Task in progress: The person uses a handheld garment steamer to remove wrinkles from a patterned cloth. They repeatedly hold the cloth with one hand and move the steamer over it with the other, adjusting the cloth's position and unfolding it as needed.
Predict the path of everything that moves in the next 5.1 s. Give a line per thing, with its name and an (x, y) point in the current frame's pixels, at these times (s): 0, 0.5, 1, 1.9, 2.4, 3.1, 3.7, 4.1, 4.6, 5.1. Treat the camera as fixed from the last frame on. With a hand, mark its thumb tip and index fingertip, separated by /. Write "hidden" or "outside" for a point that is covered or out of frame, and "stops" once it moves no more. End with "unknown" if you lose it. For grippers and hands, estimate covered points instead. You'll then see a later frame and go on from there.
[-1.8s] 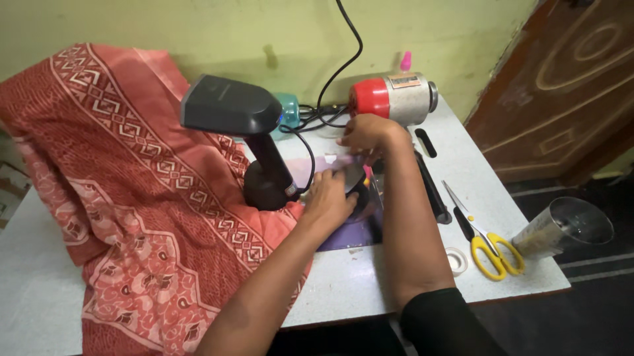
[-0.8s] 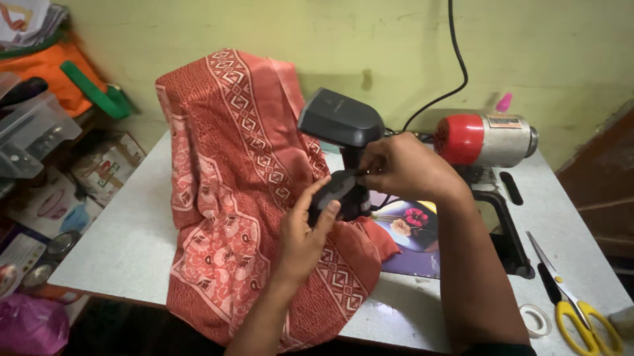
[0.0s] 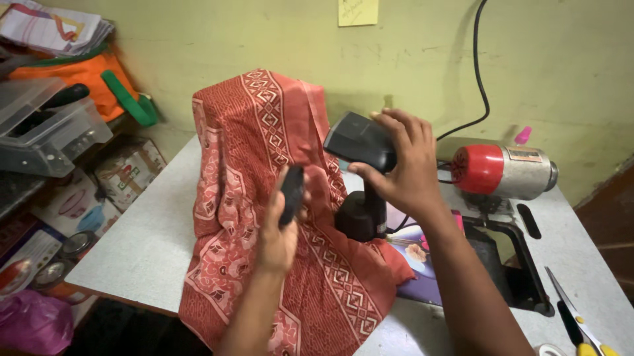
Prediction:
black-rimmed mesh steamer attachment: (291, 195) (313, 129) (331, 130) (327, 131) (329, 131) stops
left hand: (277, 195)/(289, 172) (308, 112)/(320, 115) (327, 117)/(336, 119) (318, 117)/(336, 105) (317, 121)/(317, 96) (324, 115)/(340, 100) (327, 117)/(342, 101) (316, 117)/(337, 100) (326, 113)/(340, 95) (329, 115)/(348, 101)
right hand: (352, 169)/(376, 121) (352, 172)/(370, 127) (352, 171)/(371, 126) (352, 170)/(371, 126) (352, 170)/(371, 124) (350, 171)/(367, 124) (349, 173)/(349, 107) (347, 169)/(348, 117) (349, 166)/(350, 116) (350, 170)/(362, 103)

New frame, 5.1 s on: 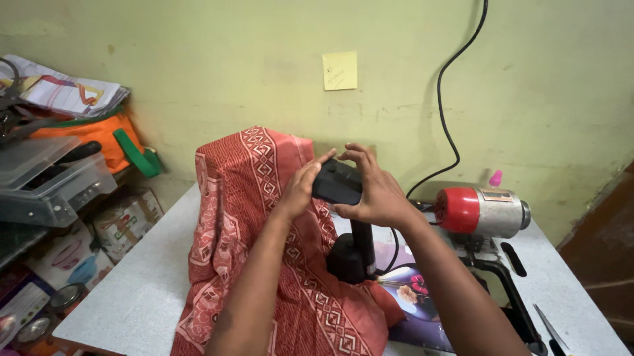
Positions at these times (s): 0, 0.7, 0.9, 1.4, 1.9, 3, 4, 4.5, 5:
black-rimmed mesh steamer attachment: (321, 177) (325, 178) (320, 181) (325, 190) (325, 194) (279, 224) (319, 187) (326, 191) (327, 195)
left hand: (318, 163)/(334, 151) (318, 168)/(330, 152) (304, 168)/(315, 152) (353, 210)/(326, 163) (346, 210)/(328, 170) (241, 223)/(287, 198) (324, 202)/(320, 178) (327, 206)/(318, 174) (339, 217)/(317, 173)
right hand: (337, 211)/(345, 153) (345, 215)/(342, 154) (348, 215)/(342, 155) (359, 226)/(346, 171) (365, 223)/(344, 173) (360, 168)/(343, 169) (351, 175)/(340, 171) stops

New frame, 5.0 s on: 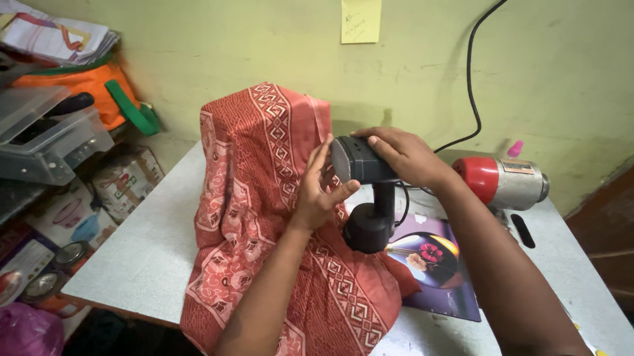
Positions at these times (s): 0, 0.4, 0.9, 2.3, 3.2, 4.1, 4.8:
black handheld garment steamer: (381, 192) (384, 195) (382, 192) (382, 196) (390, 178) (374, 188) (334, 153)
black-rimmed mesh steamer attachment: (343, 160) (343, 163) (342, 161) (344, 164) (343, 131) (323, 131) (285, 108)
red patterned cloth: (283, 225) (283, 225) (283, 225) (283, 225) (297, 223) (302, 216) (298, 207)
left hand: (356, 185)/(331, 136) (356, 192)/(331, 139) (356, 187)/(334, 138) (337, 139)/(329, 129) (260, 158)/(225, 113) (276, 206)/(227, 153) (259, 176)/(238, 154)
right hand: (371, 140)/(357, 135) (369, 144)/(356, 137) (355, 140)/(352, 138) (369, 205)/(367, 196) (365, 185)/(379, 177) (347, 187)/(359, 176) (314, 153)/(325, 141)

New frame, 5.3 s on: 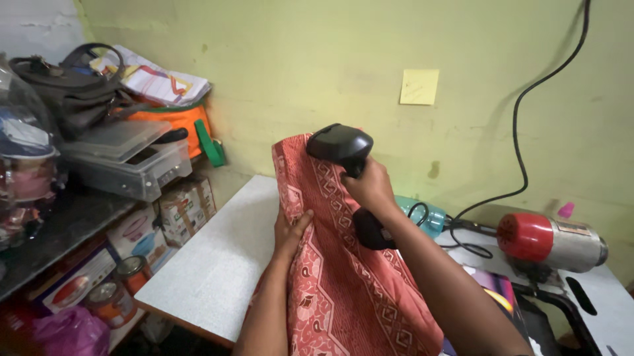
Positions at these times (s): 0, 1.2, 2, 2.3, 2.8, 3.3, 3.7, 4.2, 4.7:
black handheld garment steamer: (357, 180) (393, 228) (348, 194) (353, 208) (355, 218) (365, 232) (378, 240) (380, 242) (366, 166)
black-rimmed mesh steamer attachment: (319, 140) (352, 194) (308, 159) (312, 171) (316, 181) (326, 197) (336, 207) (338, 213) (320, 131)
red patterned cloth: (339, 252) (342, 261) (341, 254) (341, 257) (340, 261) (343, 263) (345, 264) (343, 264) (342, 252)
left hand: (310, 212)/(292, 193) (309, 216)/(289, 195) (313, 229)/(296, 195) stops
right hand: (343, 174)/(354, 163) (376, 225)/(389, 211) (334, 192)/(343, 169) (340, 204)/(351, 190) (346, 215)/(356, 200) (358, 233)/(367, 218) (369, 242)/(379, 225) (373, 246)/(383, 225) (354, 165)/(363, 149)

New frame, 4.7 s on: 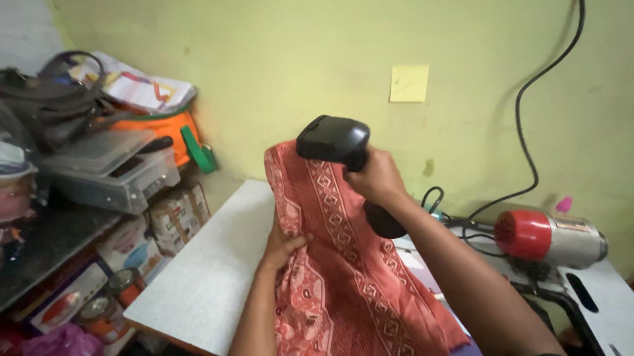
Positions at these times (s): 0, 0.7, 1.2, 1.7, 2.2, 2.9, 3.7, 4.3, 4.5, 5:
black handheld garment steamer: (359, 170) (386, 202) (354, 185) (346, 199) (351, 210) (362, 225) (372, 226) (353, 212) (363, 221) (372, 232)
black-rimmed mesh steamer attachment: (309, 136) (342, 172) (318, 138) (314, 155) (317, 164) (325, 182) (333, 183) (312, 174) (320, 184) (327, 195)
right hand: (346, 170)/(354, 153) (378, 202)/(384, 188) (331, 177)/(348, 165) (322, 189)/(347, 167) (326, 199)/(349, 185) (335, 219)/(355, 204) (349, 222)/(367, 211) (328, 211)/(346, 193) (342, 225)/(356, 209) (367, 239)/(370, 221)

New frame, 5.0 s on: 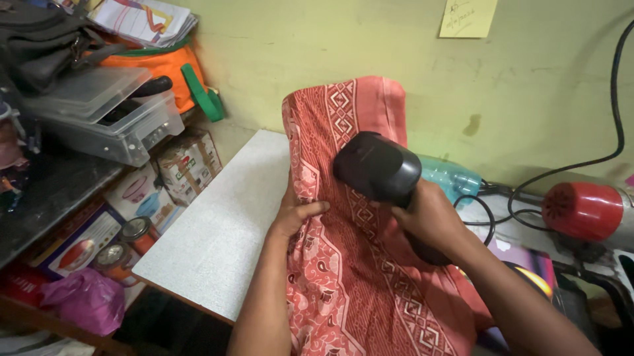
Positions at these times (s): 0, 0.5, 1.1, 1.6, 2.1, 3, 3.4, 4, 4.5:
black handheld garment steamer: (399, 201) (407, 208) (484, 197) (487, 202) (489, 207) (398, 152) (401, 173) (409, 202) (365, 162)
black-rimmed mesh steamer attachment: (349, 154) (355, 163) (460, 140) (465, 150) (472, 159) (354, 97) (355, 118) (362, 150) (321, 122)
right hand: (393, 209)/(398, 188) (399, 217)/(404, 199) (475, 195)/(474, 185) (480, 202)/(476, 191) (486, 209)/(480, 195) (369, 147)/(394, 139) (370, 168)/(395, 153) (378, 193)/(402, 183) (335, 158)/(362, 121)

